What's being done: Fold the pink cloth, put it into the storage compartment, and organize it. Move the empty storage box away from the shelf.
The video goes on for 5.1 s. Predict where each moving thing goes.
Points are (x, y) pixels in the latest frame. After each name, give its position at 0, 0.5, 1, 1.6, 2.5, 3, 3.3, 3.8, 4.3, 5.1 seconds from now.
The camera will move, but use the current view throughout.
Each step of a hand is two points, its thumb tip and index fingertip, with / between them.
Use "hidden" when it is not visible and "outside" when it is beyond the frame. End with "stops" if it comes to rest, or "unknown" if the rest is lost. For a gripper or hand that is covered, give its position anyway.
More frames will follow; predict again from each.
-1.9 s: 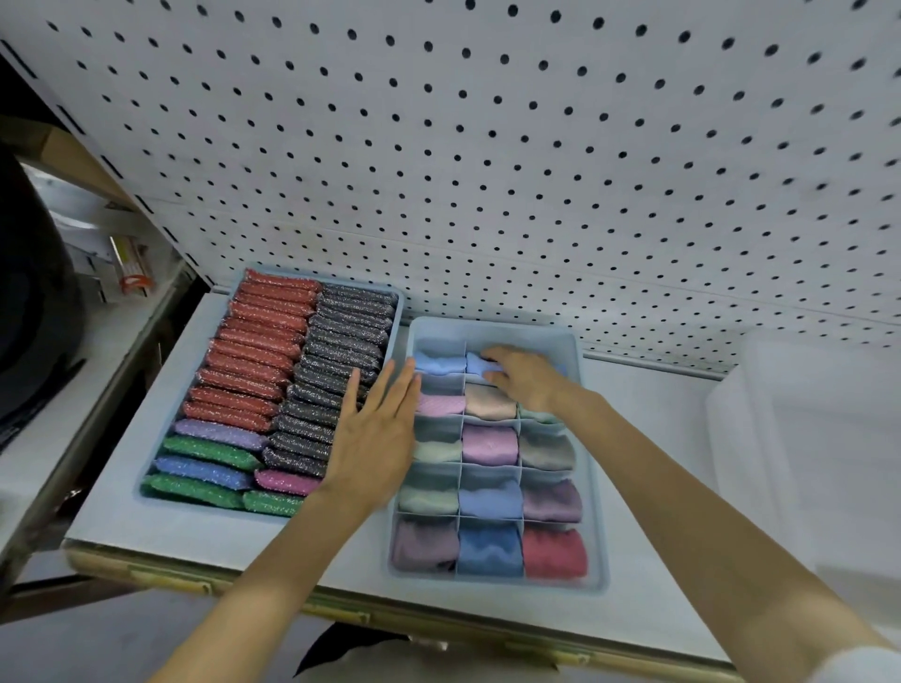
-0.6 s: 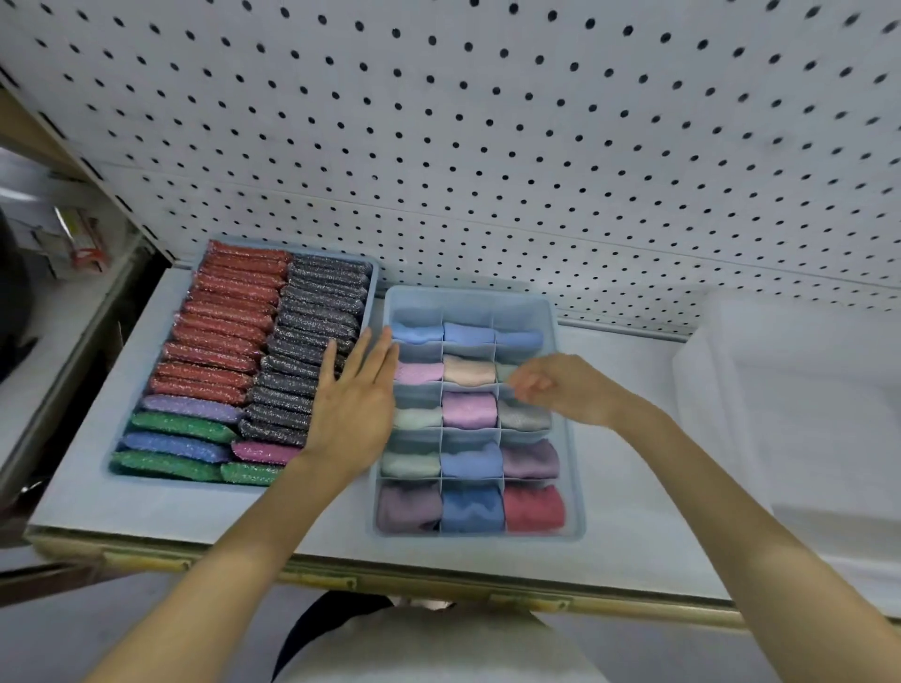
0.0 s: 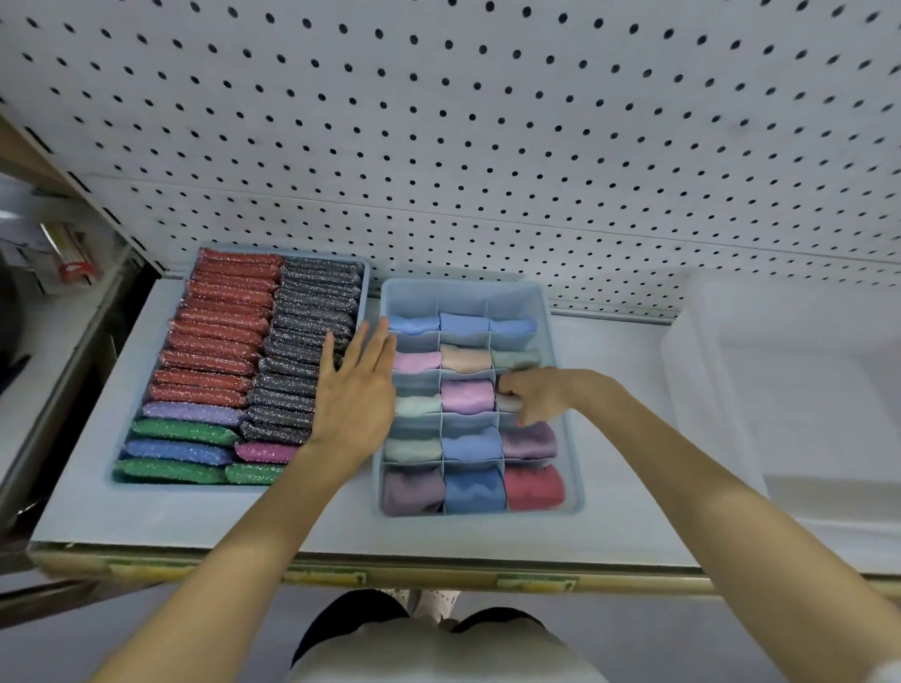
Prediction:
translucent white plastic storage box: (808, 411) (808, 411) (808, 411) (808, 411) (808, 411) (808, 411) (808, 411) (808, 411) (721, 405) (629, 351)
left hand: (381, 373)/(388, 321) (382, 374)/(386, 324) (381, 369)/(385, 319) (377, 348)/(390, 295) (216, 388)/(211, 352) (238, 353)/(248, 317) (250, 336)/(251, 294) (677, 388)/(651, 341) (759, 398)/(710, 366) (724, 497)/(702, 449)
right hand: (521, 415)/(518, 405) (457, 401)/(455, 389) (465, 398)/(455, 383) (494, 434)/(504, 429) (241, 382)/(273, 343) (272, 327)/(306, 305) (307, 318)/(328, 282) (774, 356)/(781, 319) outside outside

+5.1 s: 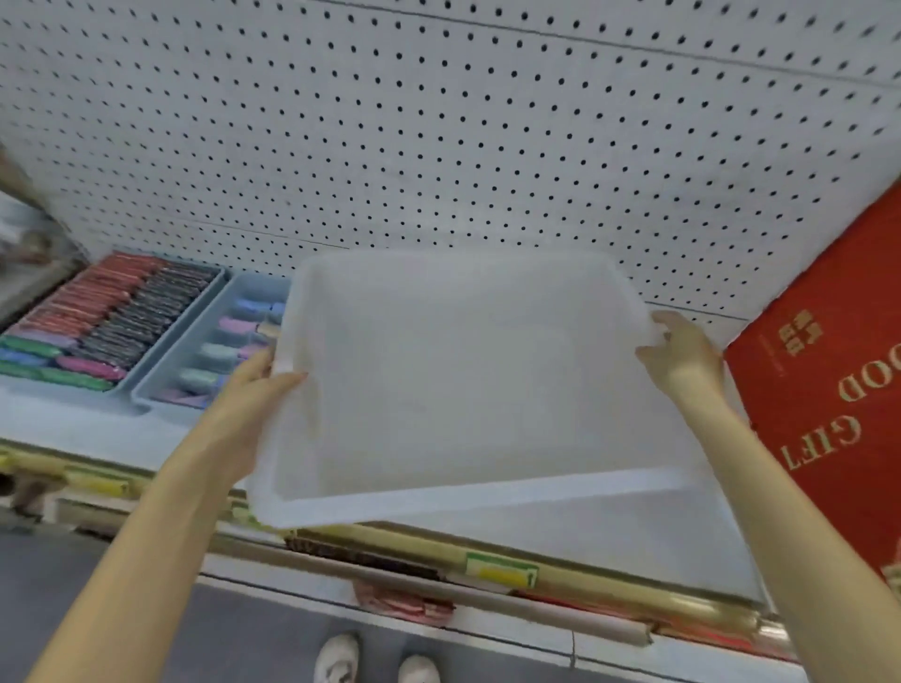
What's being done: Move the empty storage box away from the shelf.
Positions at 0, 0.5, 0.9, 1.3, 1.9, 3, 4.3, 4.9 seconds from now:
translucent white plastic storage box: (476, 384) (147, 409) outside outside outside outside outside outside
left hand: (302, 373)/(309, 350) outside unknown
right hand: (650, 348)/(654, 315) (212, 292)/(201, 266) outside outside outside outside outside outside

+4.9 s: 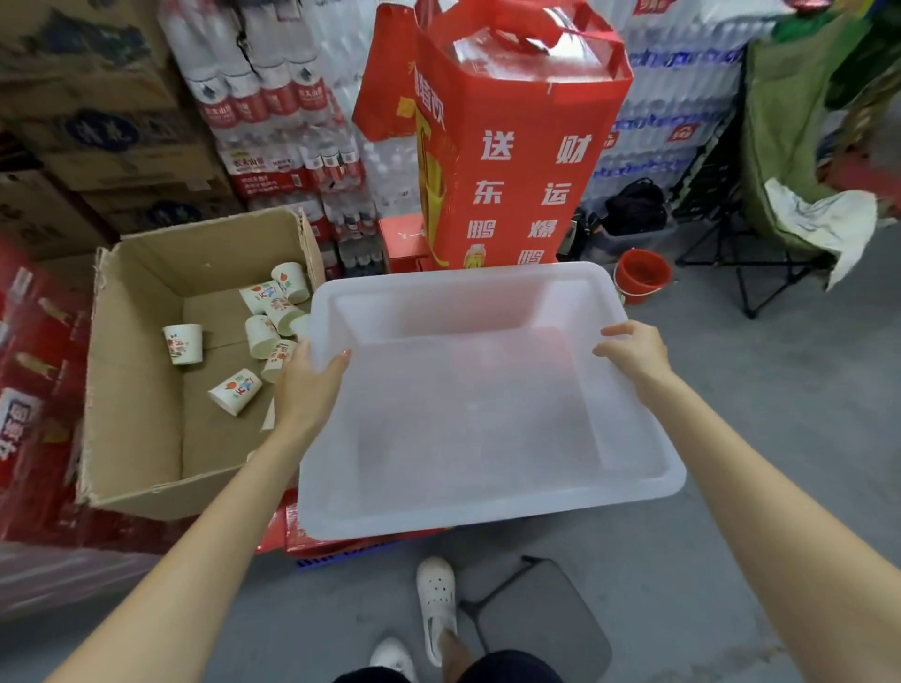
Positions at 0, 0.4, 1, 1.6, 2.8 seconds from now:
translucent white plastic storage box: (479, 399) (425, 399) (478, 400) (474, 427) outside
left hand: (346, 346)/(327, 345) (274, 341)/(271, 348) (342, 353)/(327, 339) (331, 351)/(303, 338) (443, 578)/(423, 530)
right hand: (599, 349)/(601, 332) (561, 352)/(565, 333) (591, 347)/(592, 332) (579, 335)/(579, 319) (704, 614)/(715, 614)

